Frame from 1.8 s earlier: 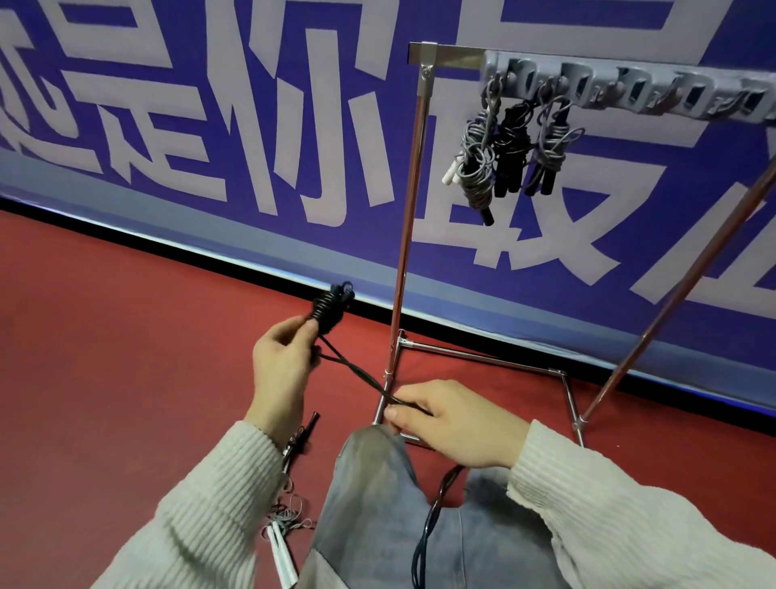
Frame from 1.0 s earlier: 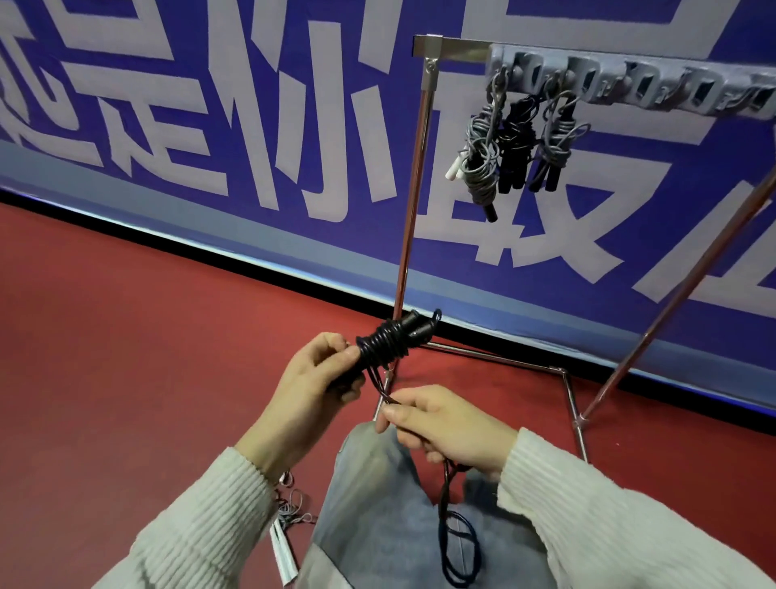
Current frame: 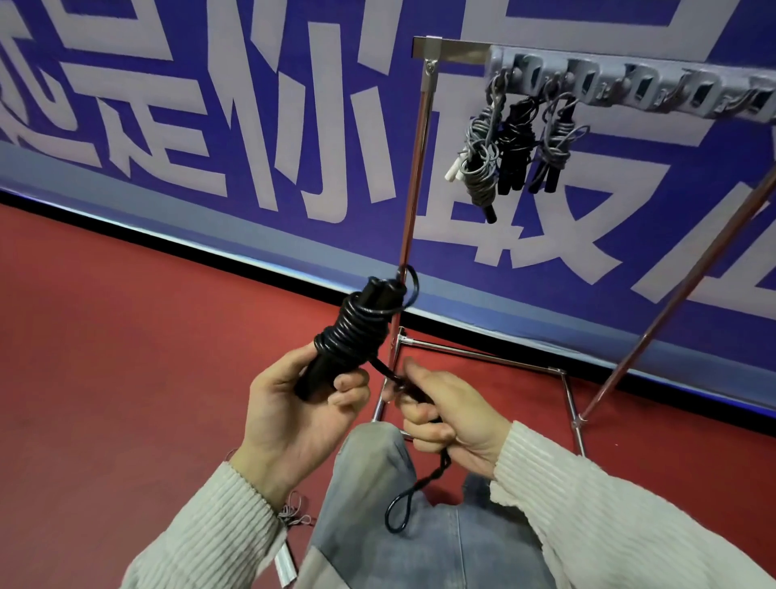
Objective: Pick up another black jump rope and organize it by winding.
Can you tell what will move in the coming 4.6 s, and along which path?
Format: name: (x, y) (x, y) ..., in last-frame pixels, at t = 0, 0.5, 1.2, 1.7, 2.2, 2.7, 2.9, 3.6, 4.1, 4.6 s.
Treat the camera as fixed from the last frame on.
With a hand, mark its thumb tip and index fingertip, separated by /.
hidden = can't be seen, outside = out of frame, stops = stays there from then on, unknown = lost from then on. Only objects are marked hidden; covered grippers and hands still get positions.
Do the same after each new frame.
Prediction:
black jump rope: (352, 336) (314, 324) (386, 406) (352, 341) (412, 444) (383, 376) (377, 367) (363, 390) (376, 399) (377, 396)
left hand: (332, 348)/(343, 349) (299, 343)/(303, 342) (365, 396)/(361, 392) (333, 345)/(344, 342) (395, 420)/(387, 426) (370, 389)/(392, 377) (366, 369)/(389, 367) (354, 358)/(362, 340) (379, 371)/(376, 358) (370, 369)/(373, 362)
right hand: (400, 361)/(385, 400) (398, 391)/(410, 430) (403, 389)/(428, 405) (402, 422)/(391, 436) (405, 403)/(404, 392) (403, 378)/(390, 373) (400, 382)/(380, 361) (390, 384)/(389, 407) (391, 372)/(376, 377) (403, 358)/(390, 371)

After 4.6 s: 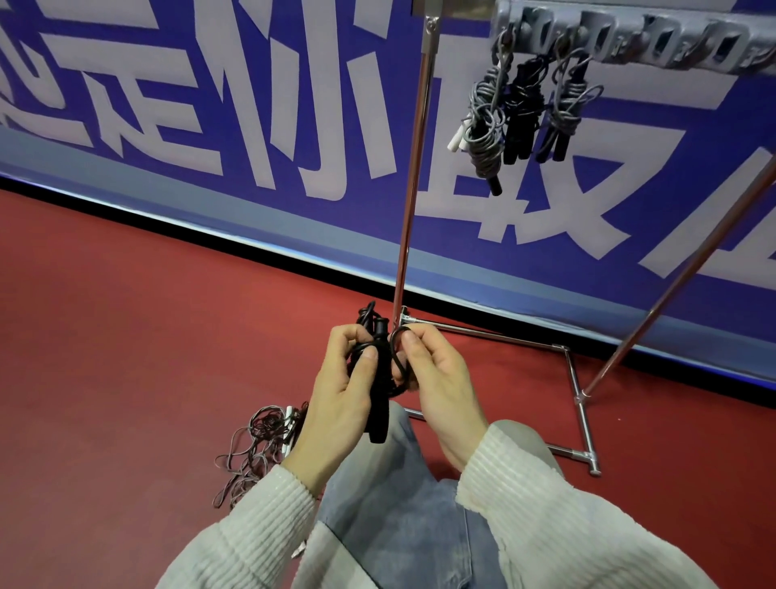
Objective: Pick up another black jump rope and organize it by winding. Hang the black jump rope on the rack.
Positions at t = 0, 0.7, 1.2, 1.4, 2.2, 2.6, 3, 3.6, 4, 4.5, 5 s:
black jump rope: (380, 374) (383, 379) (398, 391) (392, 387) (392, 402) (388, 403) (387, 401) (432, 354) (527, 257) (644, 136) (590, 111)
left hand: (372, 346)/(375, 339) (372, 358)/(386, 341) (384, 341)/(392, 354) (381, 344)/(389, 354) (385, 359)/(384, 348) (365, 364)/(374, 348) (374, 344)/(382, 342) (436, 301)/(446, 295) (533, 199)/(540, 205) (640, 81)/(659, 83) (595, 45)/(600, 34)
right hand: (406, 335)/(393, 349) (403, 332)/(386, 323) (402, 335)/(384, 325) (398, 338)/(381, 329) (394, 347)/(377, 339) (390, 355)/(381, 349) (404, 347)/(395, 331) (446, 283)/(450, 297) (552, 192)/(542, 201) (679, 67)/(661, 77) (614, 50)/(601, 57)

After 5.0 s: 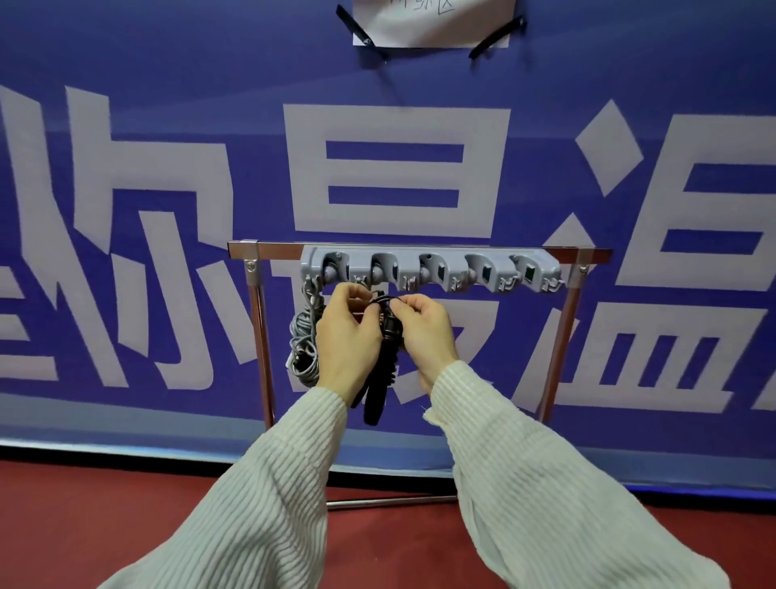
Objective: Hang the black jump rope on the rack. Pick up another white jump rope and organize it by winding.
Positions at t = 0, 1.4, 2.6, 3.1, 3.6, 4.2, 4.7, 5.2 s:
black jump rope: (386, 352) (353, 335) hidden hidden hidden hidden (353, 343) (353, 343)
left hand: (373, 303)/(373, 297) (323, 313)/(335, 305) outside outside outside outside outside outside
right hand: (392, 301)/(384, 305) (376, 316)/(373, 319) outside outside outside outside outside (255, 432)/(253, 483)

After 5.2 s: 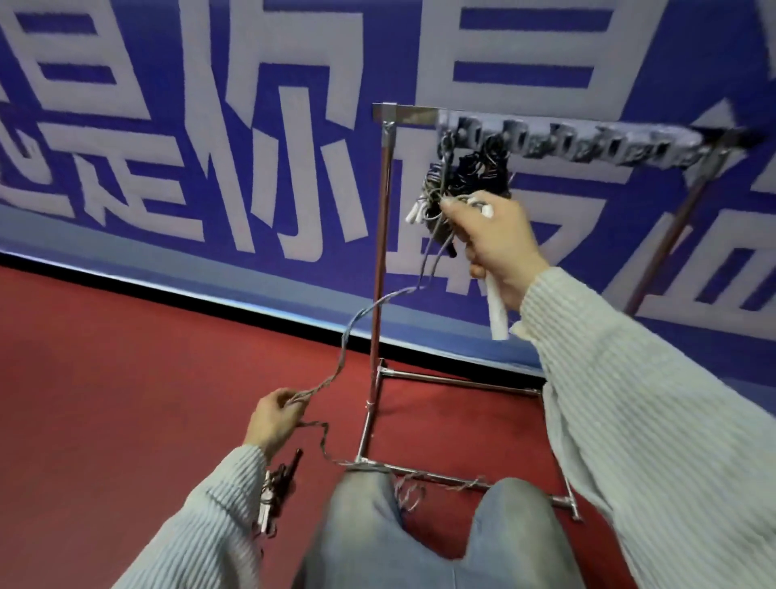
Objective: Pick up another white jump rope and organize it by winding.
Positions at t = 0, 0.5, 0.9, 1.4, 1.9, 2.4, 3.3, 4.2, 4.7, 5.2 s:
white-handled jump rope with gray cord: (492, 277) (465, 338) (455, 323) (427, 295) (397, 269) (463, 347) (482, 389) (415, 333) (461, 421) (432, 386)
left hand: (309, 402)/(306, 406) (480, 346)/(465, 313) (457, 328)/(449, 324) (439, 311)/(440, 325) (397, 267)/(394, 275) (458, 355)/(451, 345) (472, 394)/(471, 383) (414, 336)/(412, 349) (448, 420)/(462, 421) (434, 390)/(437, 381)
right hand: (442, 203)/(448, 226) (450, 262)/(453, 286) (470, 274)/(458, 290) (446, 299)/(450, 290) (399, 368)/(415, 379) (441, 353)/(452, 366) (457, 338)/(458, 356) (434, 387)/(438, 407) (452, 386)/(460, 381) (430, 397)/(454, 395)

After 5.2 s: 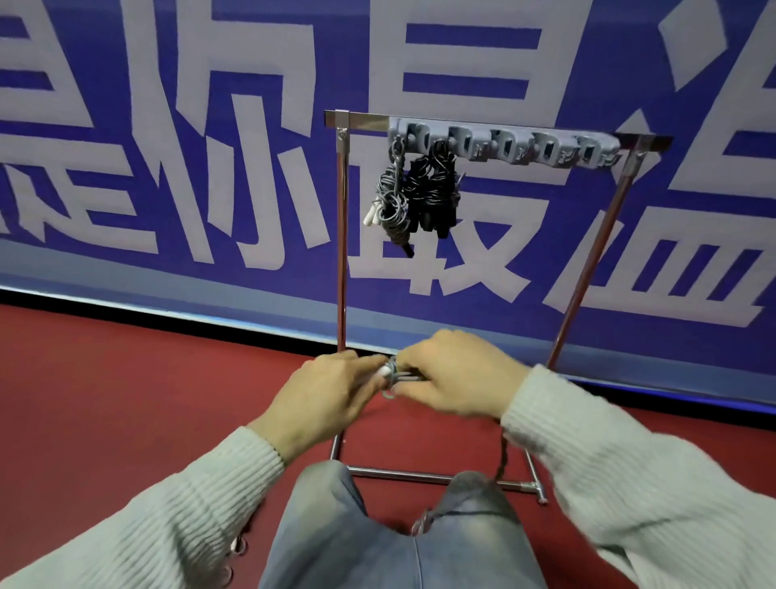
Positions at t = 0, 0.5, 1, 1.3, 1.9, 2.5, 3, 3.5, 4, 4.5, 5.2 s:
white-handled jump rope with gray cord: (388, 373) (406, 363) (414, 425) (404, 347) (384, 366) (386, 339) (415, 430) (406, 360) (406, 340) (392, 303) (423, 393)
left hand: (391, 377)/(394, 369) (391, 364)/(372, 360) (403, 417)/(397, 423) (385, 348)/(371, 356) (384, 369)/(374, 364) (369, 342)/(361, 345) (389, 416)/(389, 418) (385, 351)/(378, 361) (381, 339)/(403, 374) (371, 309)/(385, 332) (398, 385)/(395, 391)
right hand: (386, 383)/(410, 380) (401, 376)/(404, 400) (397, 404)/(404, 380) (394, 351)/(401, 383) (404, 387)/(383, 371) (392, 371)/(391, 412) (399, 406)/(407, 392) (392, 389)/(385, 383) (402, 323)/(400, 355) (402, 352)/(391, 364) (403, 358)/(412, 368)

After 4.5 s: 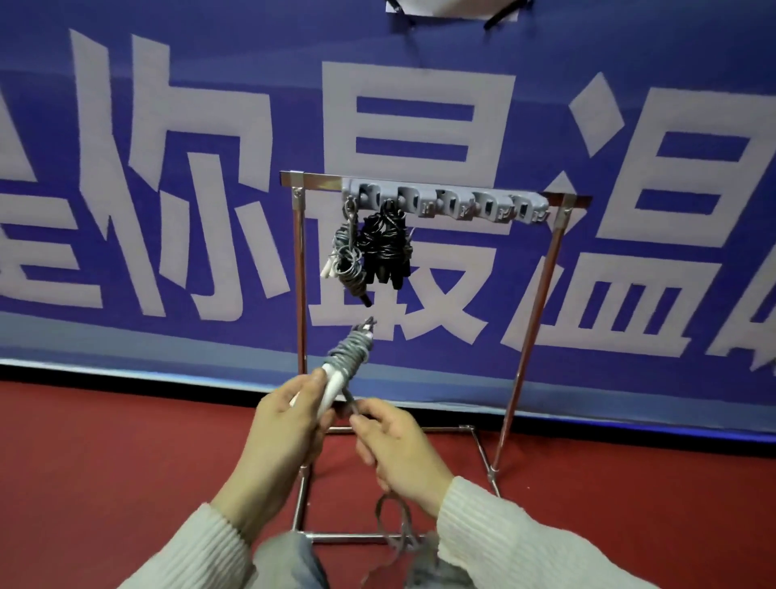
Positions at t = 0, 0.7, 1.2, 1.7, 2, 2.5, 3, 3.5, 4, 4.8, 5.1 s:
white-handled jump rope with gray cord: (343, 362) (374, 457) (340, 419) (363, 486) (302, 391) (365, 493) (365, 507) (331, 416) (367, 514) (350, 426) (364, 443)
left hand: (321, 369)/(337, 392) (346, 452)/(345, 458) (324, 421)/(311, 424) (333, 479)/(322, 486) (274, 394)/(272, 404) (333, 479)/(325, 485) (344, 494)/(340, 489) (295, 426)/(292, 439) (333, 505)/(332, 492) (337, 459)/(348, 433) (349, 444)/(353, 412)
right hand: (355, 412)/(344, 425) (355, 419)/(363, 430) (352, 469)/(358, 475) (343, 483)/(357, 487) (341, 522)/(333, 534) (364, 472)/(360, 487) (341, 497)/(366, 488) (344, 497)/(328, 519) (360, 462)/(361, 478) (354, 455)/(344, 453) (330, 486)/(322, 484)

